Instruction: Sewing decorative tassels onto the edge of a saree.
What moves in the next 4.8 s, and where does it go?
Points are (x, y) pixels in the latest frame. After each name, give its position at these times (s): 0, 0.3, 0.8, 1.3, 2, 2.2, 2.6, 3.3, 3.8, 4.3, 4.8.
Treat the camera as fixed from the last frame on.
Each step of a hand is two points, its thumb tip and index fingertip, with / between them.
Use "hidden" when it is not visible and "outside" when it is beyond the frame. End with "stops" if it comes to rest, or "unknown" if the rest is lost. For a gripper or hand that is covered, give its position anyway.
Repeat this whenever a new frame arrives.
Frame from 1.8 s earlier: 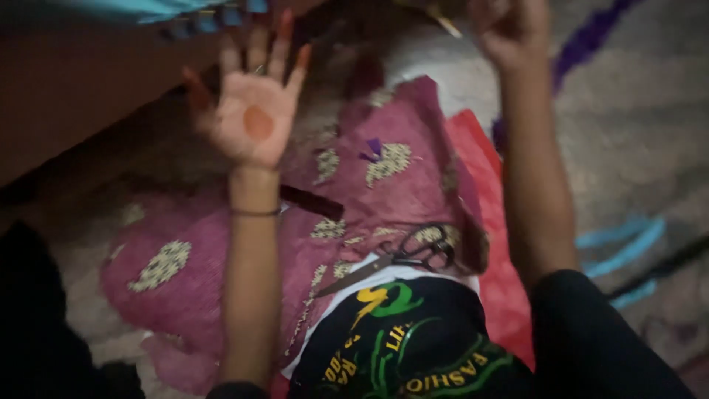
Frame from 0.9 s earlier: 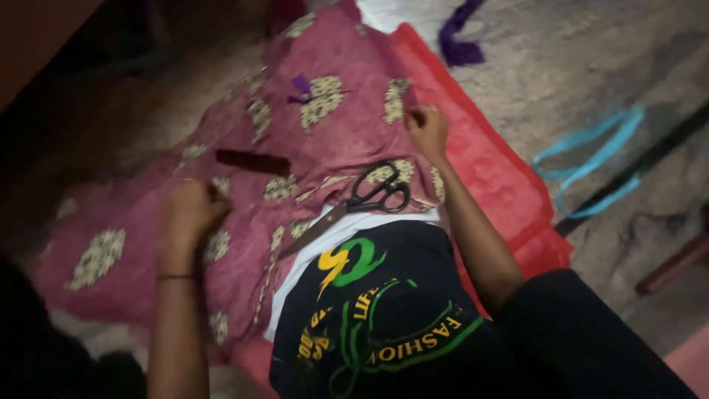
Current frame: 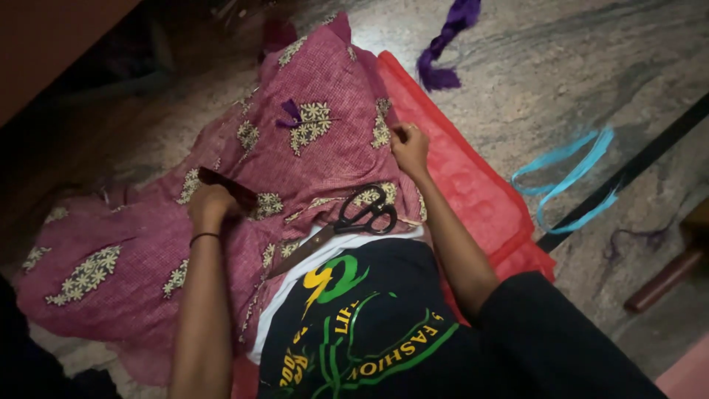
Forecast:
left hand: (234, 208)/(219, 203) (218, 205)/(213, 199) (234, 216)/(233, 209) (181, 209)/(175, 205) (206, 135)/(170, 117) (239, 147)/(194, 134) (240, 151)/(195, 138) (229, 135)/(229, 149) (249, 130)/(249, 129) (255, 126)/(255, 123) (237, 97)/(242, 89)
right hand: (392, 134)/(392, 129) (391, 144)/(389, 134) (394, 143)/(395, 136) (404, 131)/(402, 129) (407, 125)/(408, 123) (407, 127)/(408, 123) (408, 123)/(409, 124) (410, 123)/(410, 123) (411, 125)/(413, 125) (427, 98)/(427, 98) (432, 89)/(433, 87)

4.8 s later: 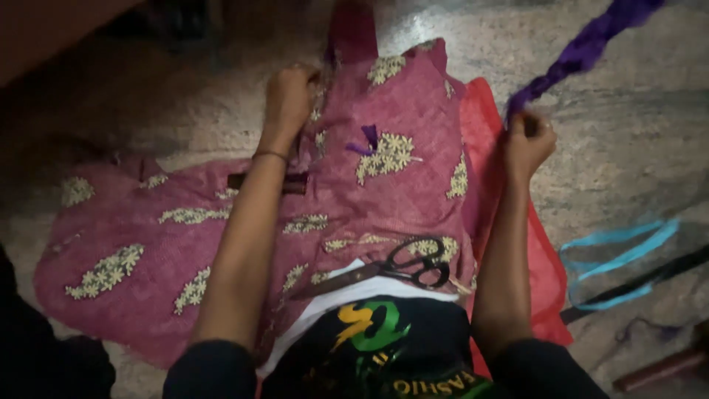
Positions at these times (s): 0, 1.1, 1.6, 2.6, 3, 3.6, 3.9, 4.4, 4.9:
light blue thread strand: (609, 236) (609, 236) (609, 236) (587, 220) (566, 211) (497, 178) (374, 193) (195, 271) (197, 296)
left hand: (310, 81)/(318, 72) (347, 189)/(345, 181) (359, 212)/(356, 193) (361, 197)/(362, 185) (437, 207)/(447, 184) (451, 166)/(455, 179) (362, 166)/(364, 175) (116, 276)/(98, 272) (114, 337)/(105, 335)
right hand: (518, 117)/(520, 114) (503, 100)/(505, 101) (505, 97)/(508, 94) (553, 227)/(555, 225) (569, 187)/(566, 183) (507, 161)/(496, 158) (396, 183)/(383, 175) (356, 182)/(349, 180) (339, 187)/(334, 189)

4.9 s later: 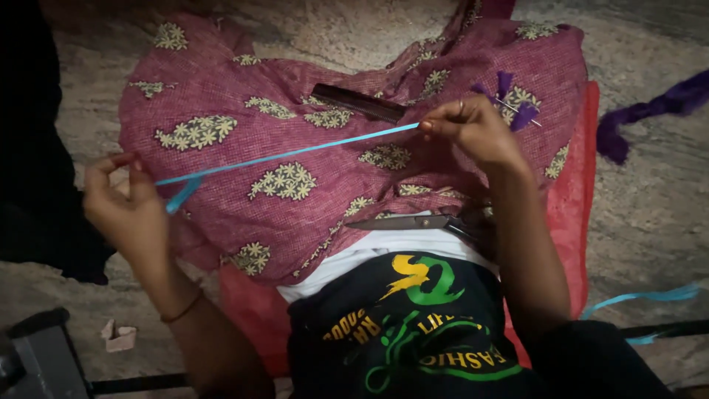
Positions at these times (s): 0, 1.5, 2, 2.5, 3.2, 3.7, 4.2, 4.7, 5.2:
light blue thread strand: (266, 158) (272, 152) (260, 151) (251, 147) (225, 151) (257, 171) (264, 175) (262, 172) (269, 174)
large silver needle: hidden hidden hidden hidden (442, 74) (445, 99) (439, 110) (421, 105) (402, 100)
left hand: (137, 169)/(131, 161) (383, 125)/(377, 119) (375, 119)/(369, 115) (375, 108)/(369, 109) (383, 98)/(382, 99) (400, 104)/(401, 104) (395, 109)/(396, 104) (388, 101)/(389, 99) (372, 88)/(375, 99)
right hand: (427, 127)/(422, 128) (490, 10)/outside unknown

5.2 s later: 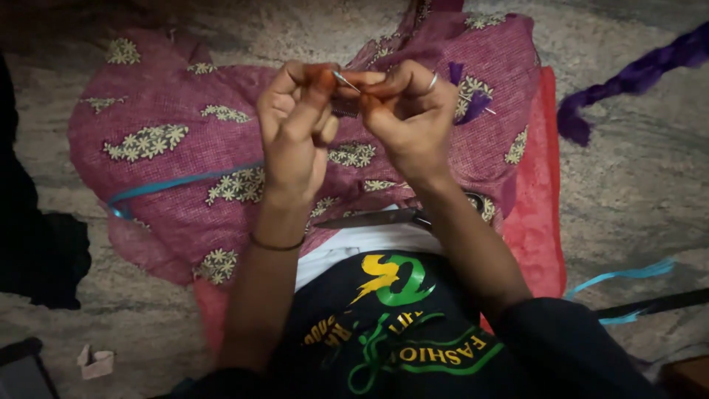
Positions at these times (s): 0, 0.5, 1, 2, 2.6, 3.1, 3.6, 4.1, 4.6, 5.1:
light blue thread strand: (194, 178) (184, 182) (190, 178) (185, 176) (181, 182) (173, 176) (176, 179) (181, 176) (168, 186) (153, 191)
large silver needle: (354, 88) (357, 90) (368, 83) (357, 83) (341, 80) (343, 99) hidden hidden hidden hidden
left hand: (319, 77)/(324, 89) (323, 82)/(332, 81) (333, 87)/(341, 84) (326, 75)/(333, 79) (309, 68)/(322, 70) (323, 69)/(329, 68) (300, 46)/(322, 66) (343, 78)/(335, 67) (327, 49)/(329, 61) (323, 33)/(328, 51)
right hand: (363, 97)/(375, 101) (365, 101)/(377, 106) (389, 94)/(397, 95) (374, 94)/(385, 101) (354, 94)/(359, 95) (341, 73)/(325, 49) (339, 63)/(339, 60) (357, 65)/(352, 72) (352, 61)/(338, 44) (349, 44)/(338, 34)

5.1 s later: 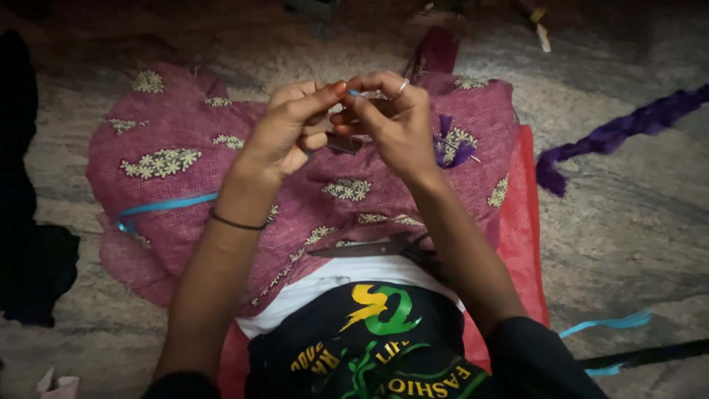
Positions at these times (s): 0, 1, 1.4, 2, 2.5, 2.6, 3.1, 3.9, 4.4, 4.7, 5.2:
light blue thread strand: (177, 203) (183, 198) (194, 193) (200, 191) (199, 189) (200, 183) (198, 184) (295, 28) (362, 4) (370, 21) (376, 70)
large silver needle: hidden hidden (347, 97) (346, 106) (343, 96) (346, 97) (343, 99) outside hidden hidden hidden
left hand: (334, 86)/(337, 100) (341, 110)/(336, 95) (322, 66)/(299, 33) (327, 99)/(325, 96) (306, 92)/(311, 97) (297, 96)/(301, 99) (324, 89)/(314, 88) (271, 85)/(277, 82) (358, 65)/(372, 56) (366, 68)/(380, 66) (366, 58)/(375, 32)
right hand: (355, 96)/(346, 88) (359, 94)/(353, 92) (359, 110)/(351, 111) (355, 116)/(350, 112) (355, 109)/(348, 114) (355, 109)/(348, 114) (354, 111)/(349, 109) outside unknown

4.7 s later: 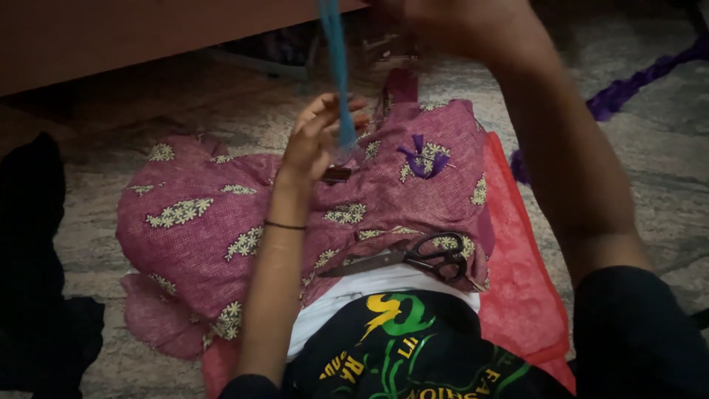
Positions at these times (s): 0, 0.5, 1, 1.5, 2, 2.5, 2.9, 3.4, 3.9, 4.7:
light blue saree with tassels: hidden hidden hidden hidden hidden hidden (472, 11) outside (338, 26) (336, 45)
light blue thread strand: (337, 67) (348, 100) (245, 195) (235, 215) (289, 219) stops
small purple tassel with thread: (440, 163) (440, 163) (440, 163) (429, 162) (410, 160) (384, 139) (377, 136) (344, 113) (316, 102) hidden
left hand: (341, 102)/(352, 100) (337, 91)/(340, 71) (176, 211)/(172, 207) (166, 214)/(104, 233) (393, 139)/(388, 122) (362, 143)/(363, 135) (319, 84)/(319, 57) (282, 18)/(280, 20) (302, 44)/(308, 52) (304, 41)/(314, 53)
right hand: (391, 14)/(386, 1) (349, 83)/(352, 72) (462, 149)/(454, 144) (472, 139)/(476, 136) (438, 74)/(439, 71) (415, 65)/(416, 63) (413, 69)/(414, 64) (365, 94)/(362, 80) (329, 71)/(327, 66) (323, 55)/(315, 48)

